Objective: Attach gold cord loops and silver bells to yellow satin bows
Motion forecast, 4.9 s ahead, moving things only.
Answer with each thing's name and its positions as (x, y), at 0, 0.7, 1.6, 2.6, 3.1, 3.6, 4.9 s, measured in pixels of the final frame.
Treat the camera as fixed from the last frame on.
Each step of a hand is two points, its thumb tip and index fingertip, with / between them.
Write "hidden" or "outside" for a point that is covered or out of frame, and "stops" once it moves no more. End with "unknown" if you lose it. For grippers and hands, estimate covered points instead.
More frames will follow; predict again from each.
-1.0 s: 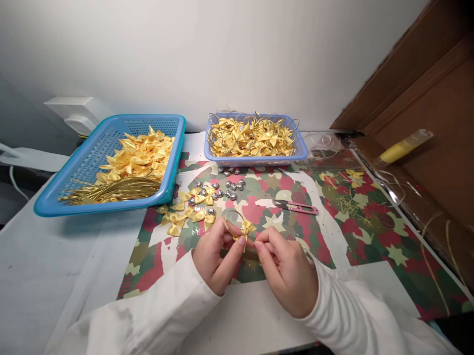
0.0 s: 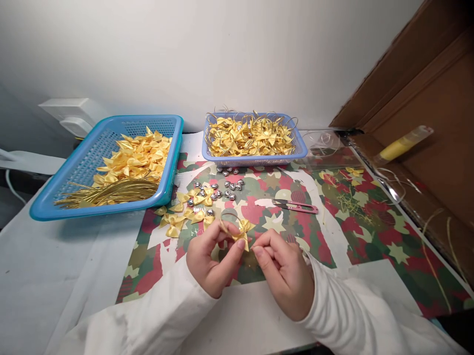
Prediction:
left hand: (240, 238)/(238, 240) (240, 238)/(236, 242) (242, 240)/(238, 249) (241, 241)/(238, 247) (242, 238)/(241, 244) (240, 238)/(237, 241) (246, 237)/(240, 245)

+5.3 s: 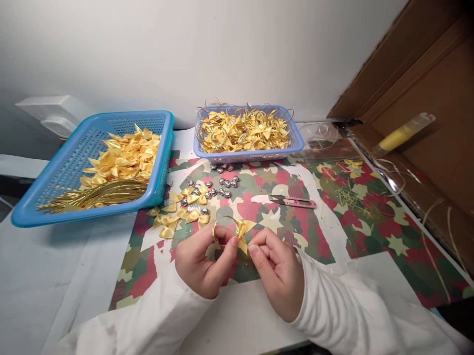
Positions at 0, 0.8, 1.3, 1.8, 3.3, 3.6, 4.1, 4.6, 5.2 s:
left hand: (233, 238)/(233, 249) (235, 241)/(238, 249) (235, 239)/(236, 245) (235, 240)/(234, 250) (239, 239)/(231, 235) (240, 239)/(234, 234) (243, 241)/(235, 234) (247, 244)/(237, 237) (237, 239)/(233, 241)

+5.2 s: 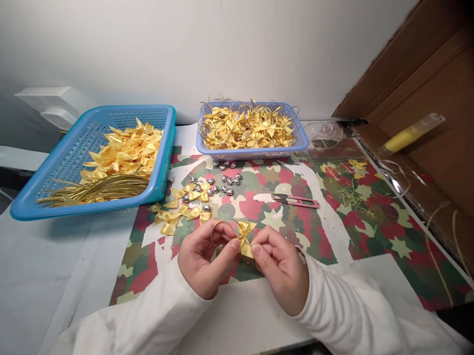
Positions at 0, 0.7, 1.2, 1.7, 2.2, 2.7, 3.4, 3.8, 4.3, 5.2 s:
yellow satin bow with gold cord loop: (244, 236) (243, 236) (244, 234) (244, 233) (248, 234) (245, 228) (247, 231) (243, 237) (245, 231) (230, 224)
left hand: (239, 238)/(236, 239) (231, 239)/(232, 251) (232, 240)/(232, 252) (232, 240)/(232, 252) (242, 240)/(242, 240) (246, 234)/(240, 239) (247, 237)/(241, 241) (237, 240)/(242, 247) (239, 233)/(242, 239) (228, 227)/(228, 233)
right hand: (254, 244)/(258, 260) (253, 247)/(253, 260) (251, 246)/(250, 258) (251, 245)/(251, 259) (253, 239)/(253, 252) (249, 241)/(250, 253) (251, 239)/(250, 250) (252, 235)/(246, 232) (250, 232)/(245, 234) (236, 220)/(235, 223)

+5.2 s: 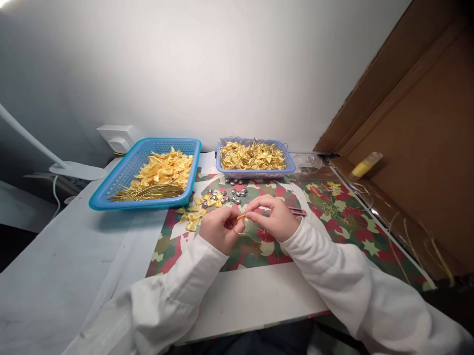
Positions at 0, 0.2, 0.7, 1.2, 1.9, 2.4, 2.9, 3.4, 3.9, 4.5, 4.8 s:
yellow satin bow with gold cord loop: (242, 217) (242, 217) (246, 219) (247, 222) (248, 224) (258, 213) (260, 217) (249, 211) (248, 214) (252, 223) (257, 213)
sewing needle with yellow thread: hidden hidden (254, 185) (308, 139) (320, 138) (277, 167) (254, 177) (244, 188) (250, 201) (267, 188) (269, 185)
left hand: (240, 219)/(240, 224) (241, 219)/(240, 226) (242, 222)/(240, 227) (245, 225)/(240, 230) (236, 224)/(242, 221) (252, 164)/(241, 189) (264, 195)/(260, 211) (248, 192)/(246, 203) (249, 203)/(253, 213) (247, 208)/(255, 210) (247, 208)/(253, 209)
right hand: (246, 214)/(245, 216) (246, 215)/(246, 217) (255, 183)/(257, 188) (309, 133)/(317, 141) (322, 131)/(325, 141) (286, 155)/(284, 159) (258, 180)/(254, 177) (249, 193)/(241, 183) (252, 203)/(250, 205) (269, 187)/(269, 192) (273, 184)/(271, 188)

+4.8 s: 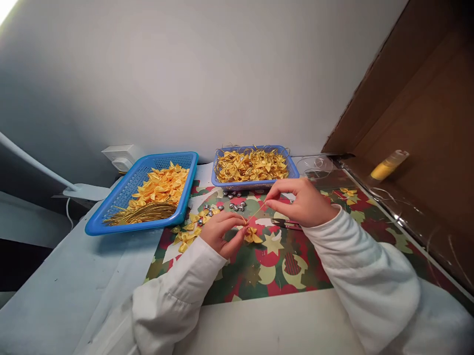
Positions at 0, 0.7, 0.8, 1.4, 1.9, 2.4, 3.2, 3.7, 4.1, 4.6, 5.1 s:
yellow satin bow with gold cord loop: (252, 236) (248, 236) (246, 242) (254, 239) (259, 236) (259, 234) (263, 232) (259, 230) (258, 229) (258, 227) (261, 233)
sewing needle with yellow thread: (264, 203) (261, 207) (261, 208) (259, 204) (266, 202) (270, 199) (267, 196) (268, 197) (260, 190) (250, 184) (247, 202)
left hand: (242, 228)/(249, 228) (243, 232)/(245, 228) (244, 233)/(245, 229) (249, 240)/(250, 245) (258, 252)/(260, 249) (251, 243)/(256, 241) (275, 202)/(272, 208) (270, 195)/(270, 199) (263, 189)/(262, 192) (252, 182)/(252, 186) (247, 203)/(244, 210)
right hand: (268, 201)/(267, 207) (266, 206)/(263, 211) (266, 206)/(263, 211) (261, 201)/(267, 203) (266, 195)/(266, 197) (272, 189)/(274, 192) (268, 193)/(265, 193) (261, 221)/(265, 222) (257, 229)/(260, 229) (260, 232)/(259, 228) (273, 232)/(269, 232)

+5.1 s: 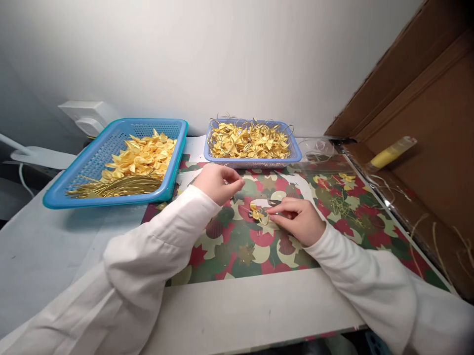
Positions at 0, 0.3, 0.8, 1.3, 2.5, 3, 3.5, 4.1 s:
yellow satin bow with gold cord loop: (257, 214) (256, 213) (254, 211) (255, 211) (251, 208) (246, 206) stops
left hand: (244, 182)/(240, 190) (237, 207)/(240, 200) (249, 214)/(246, 215) (254, 216)/(251, 220) (244, 213)/(245, 218) (247, 218)/(248, 224) (246, 214)/(246, 220) (233, 193)/(231, 201)
right hand: (270, 214)/(265, 213) (267, 216)/(262, 215) (255, 217)/(253, 214) (257, 213)/(254, 216) (253, 212)/(257, 213) (253, 207)/(253, 209) (250, 205)/(251, 210) (248, 203)/(252, 208)

